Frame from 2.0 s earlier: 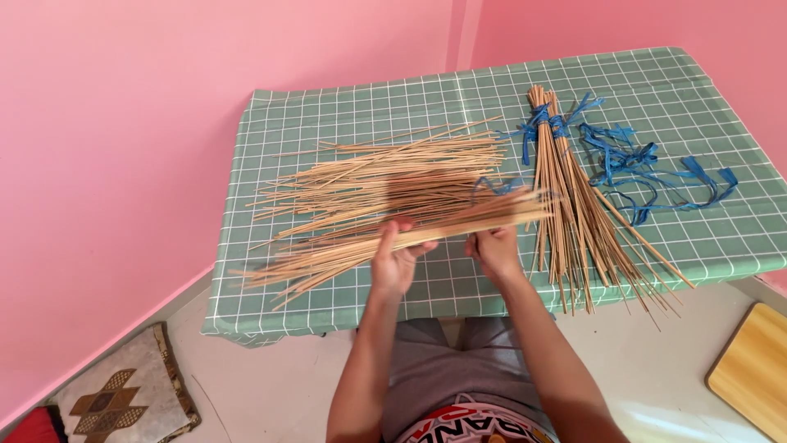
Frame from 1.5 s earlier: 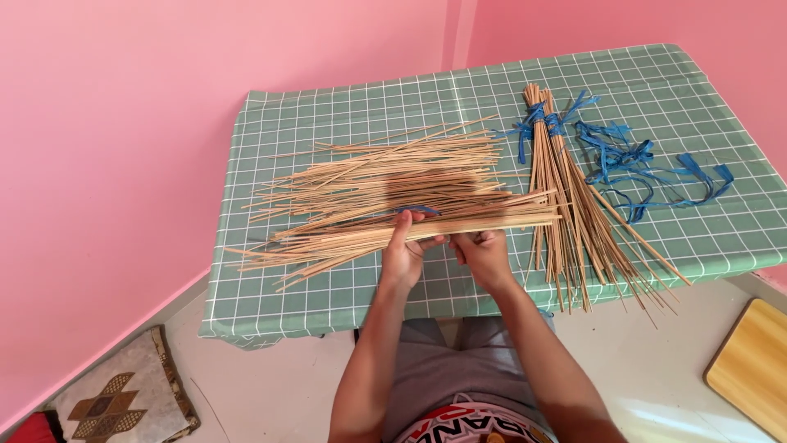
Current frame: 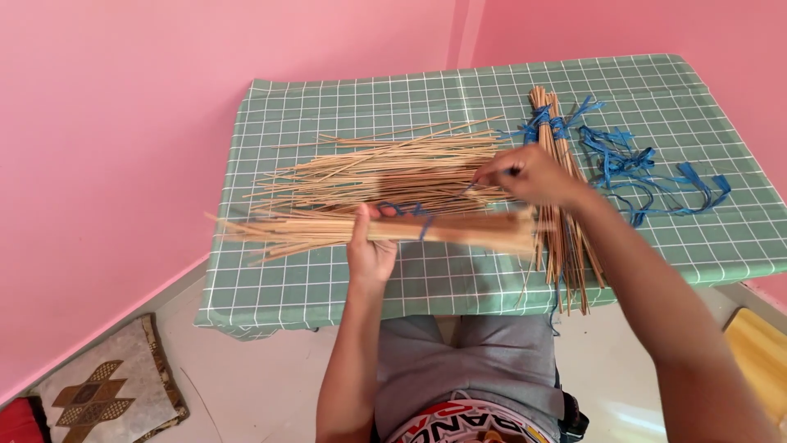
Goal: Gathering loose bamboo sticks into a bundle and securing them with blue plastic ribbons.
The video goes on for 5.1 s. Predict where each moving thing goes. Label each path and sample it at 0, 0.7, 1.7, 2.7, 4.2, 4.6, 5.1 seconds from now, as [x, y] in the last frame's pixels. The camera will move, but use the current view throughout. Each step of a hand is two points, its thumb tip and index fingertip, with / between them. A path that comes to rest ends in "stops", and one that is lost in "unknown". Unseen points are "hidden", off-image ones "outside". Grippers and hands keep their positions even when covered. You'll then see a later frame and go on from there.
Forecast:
bundle of bamboo sticks: [379, 229] [370, 229] [367, 219] [330, 221] [346, 217] [335, 225] [346, 236]
blue plastic ribbon: [425, 223] [441, 226] [435, 214] [437, 197] [392, 209] [410, 197] [447, 254]
left hand: [357, 207]/[374, 214] [365, 205]/[382, 217] [359, 194]/[375, 206] [376, 184]/[391, 197] [311, 198]/[327, 206] [335, 196]/[349, 203] [381, 222]/[382, 228]
right hand: [491, 181]/[475, 182] [479, 176]/[470, 174] [474, 214]/[462, 198] [458, 230]/[444, 222] [449, 263]/[444, 263] [439, 299]/[422, 294] [474, 187]/[470, 181]

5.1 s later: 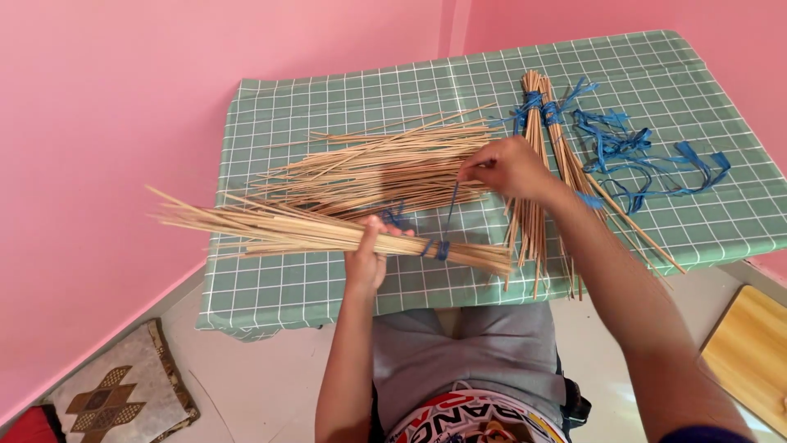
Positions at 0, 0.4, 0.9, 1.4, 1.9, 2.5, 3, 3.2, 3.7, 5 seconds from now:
bundle of bamboo sticks: [338, 235] [333, 231] [347, 234] [325, 229] [323, 233] [331, 219] [334, 219] [339, 222] [344, 215] [349, 218]
blue plastic ribbon: [440, 247] [422, 212] [451, 240] [438, 215] [440, 232] [438, 227] [432, 228] [431, 230] [438, 220] [443, 222]
left hand: [373, 220]/[374, 226] [337, 206]/[353, 214] [375, 216]/[380, 223] [363, 198]/[375, 206] [373, 211]/[380, 217] [384, 218]/[358, 202] [381, 221]/[378, 204] [392, 218]/[378, 201] [433, 229]/[384, 190] [428, 233]/[418, 223]
right hand: [464, 179]/[459, 173] [441, 260]/[436, 258] [460, 208]/[457, 206] [441, 247]/[433, 241] [443, 221]/[446, 227] [432, 243]/[438, 234] [429, 243]/[441, 237] [429, 247]/[439, 238] [434, 234]/[455, 227] [437, 233]/[452, 215]

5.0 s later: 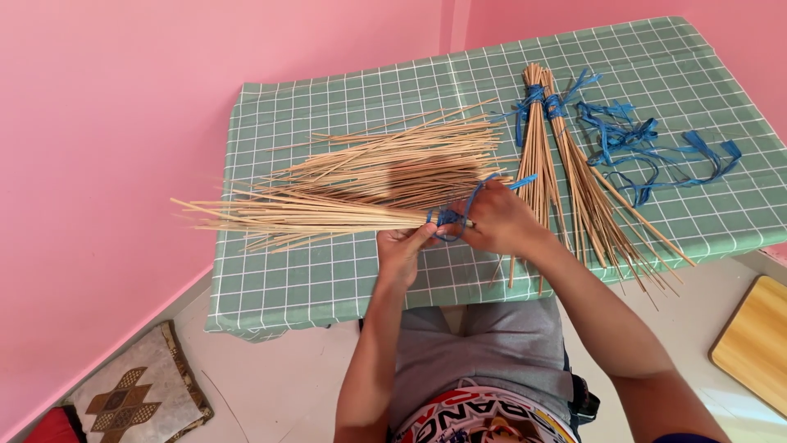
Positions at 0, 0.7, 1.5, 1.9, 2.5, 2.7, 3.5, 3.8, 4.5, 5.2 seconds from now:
bundle of bamboo sticks: [350, 218] [345, 224] [338, 243] [338, 243] [348, 214] [358, 194] [360, 205] [360, 204] [352, 196] [348, 230]
blue plastic ribbon: [445, 219] [449, 223] [442, 235] [444, 236] [456, 220] [462, 208] [463, 214] [462, 216] [464, 216] [453, 230]
left hand: [431, 230]/[421, 221] [438, 242]/[429, 231] [426, 211]/[421, 196] [419, 208]/[416, 190] [427, 238]/[436, 228] [420, 240]/[423, 217] [440, 228]/[429, 212] [429, 222]/[429, 221] [450, 226]/[449, 245] [440, 202]/[441, 207]
right hand: [439, 231]/[454, 212] [450, 241]/[471, 223] [446, 253]/[459, 245] [446, 255]/[462, 245] [457, 234]/[471, 230] [463, 225]/[478, 216] [458, 228]/[467, 217] [458, 230]/[465, 218] [460, 231]/[462, 217] [450, 244]/[438, 223]

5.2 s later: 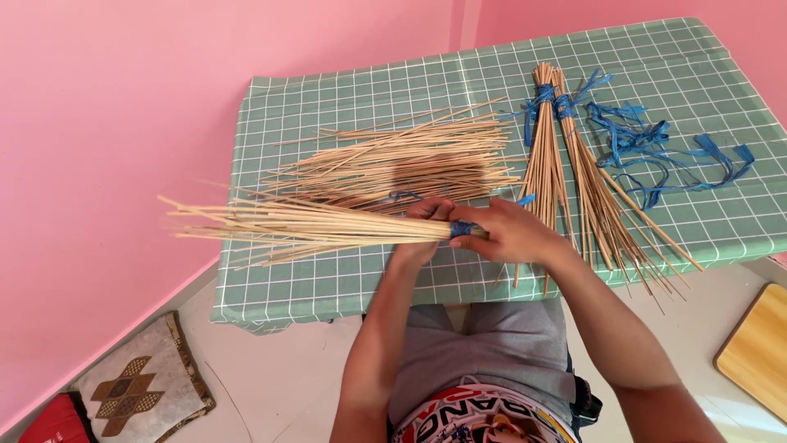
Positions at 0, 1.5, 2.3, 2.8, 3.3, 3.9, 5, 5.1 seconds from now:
bundle of bamboo sticks: [354, 226] [355, 232] [356, 239] [359, 235] [360, 229] [366, 218] [380, 168] [380, 167]
blue plastic ribbon: [460, 229] [462, 232] [461, 235] [458, 229] [459, 228] [468, 220] [497, 195] [496, 194]
left hand: [447, 200]/[448, 205] [438, 247]/[446, 220] [453, 236]/[459, 220] [449, 233]/[444, 230] [454, 238]/[452, 219] [457, 239]/[449, 234] [402, 230]/[398, 222] [386, 232]/[384, 227]
right hand: [457, 243]/[445, 221] [457, 247]/[456, 225] [449, 250]/[440, 220] [451, 252]/[438, 192] [457, 242]/[442, 188] [463, 243]/[455, 173] [492, 215]/[494, 137] [489, 215]/[492, 137]

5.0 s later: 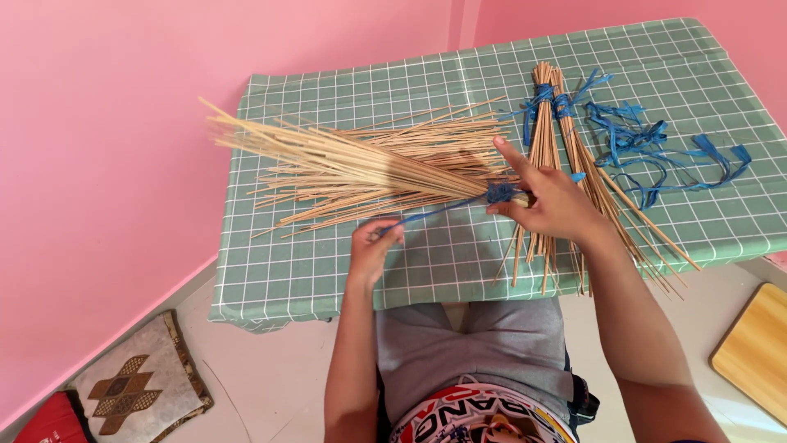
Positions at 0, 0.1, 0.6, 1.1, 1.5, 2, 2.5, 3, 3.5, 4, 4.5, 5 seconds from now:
bundle of bamboo sticks: [379, 166] [379, 165] [383, 165] [410, 122] [399, 140] [375, 174] [381, 151] [370, 160] [350, 204] [353, 221] [372, 226] [334, 222]
blue plastic ribbon: [497, 193] [495, 192] [487, 189] [516, 166] [506, 179] [485, 203] [487, 188] [478, 191] [449, 216] [450, 221] [450, 238] [408, 193]
left hand: [401, 229]/[397, 220] [385, 230]/[384, 225] [383, 218]/[382, 218] [394, 251]/[376, 227] [374, 237]/[369, 209] [430, 203]/[424, 196] [466, 246]/[449, 222] [456, 251]/[409, 211] [430, 214]/[433, 212] [447, 225]/[443, 222] [446, 241]/[449, 230] [407, 197]/[395, 184]
right hand: [491, 213]/[494, 135] [488, 214]/[491, 136] [482, 209]/[484, 140] [504, 183]/[519, 117] [496, 195]/[506, 130] [475, 218]/[476, 152] [480, 200]/[469, 157] [471, 203]/[468, 176] [444, 232]/[439, 208] [448, 240]/[439, 210] [492, 195]/[479, 205] [445, 229]/[438, 224]

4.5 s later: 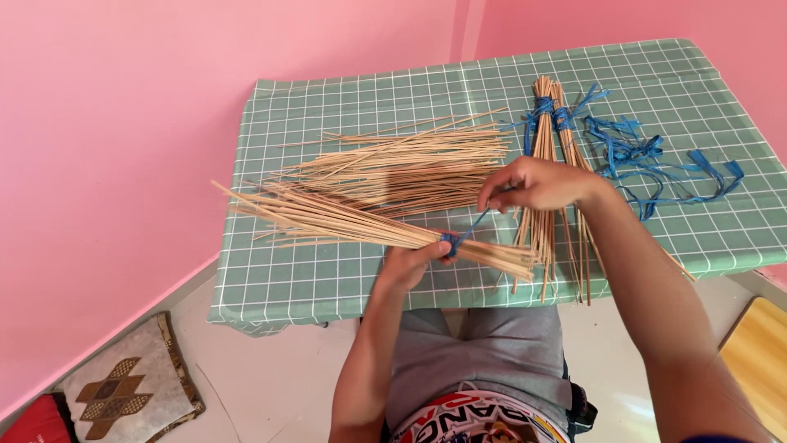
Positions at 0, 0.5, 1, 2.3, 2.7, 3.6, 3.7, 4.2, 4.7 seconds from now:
bundle of bamboo sticks: [375, 230] [337, 225] [363, 232] [358, 235] [363, 227] [371, 213] [370, 213] [368, 218] [352, 228]
blue plastic ribbon: [451, 244] [411, 198] [448, 237] [451, 227] [453, 223] [428, 201] [427, 203] [438, 215] [450, 218]
left hand: [447, 246]/[450, 236] [409, 202]/[398, 190] [446, 238]/[447, 227] [457, 230]/[451, 219] [464, 229]/[453, 217] [432, 195]/[426, 190] [434, 193]/[426, 188] [444, 215]/[434, 207] [454, 224]/[441, 217]
right hand: [493, 202]/[481, 211] [447, 235]/[439, 230] [460, 203]/[448, 206] [458, 194]/[453, 200] [460, 189]/[455, 197] [435, 234]/[441, 207] [428, 231]/[426, 211] [465, 213]/[458, 215] [483, 208]/[486, 203]

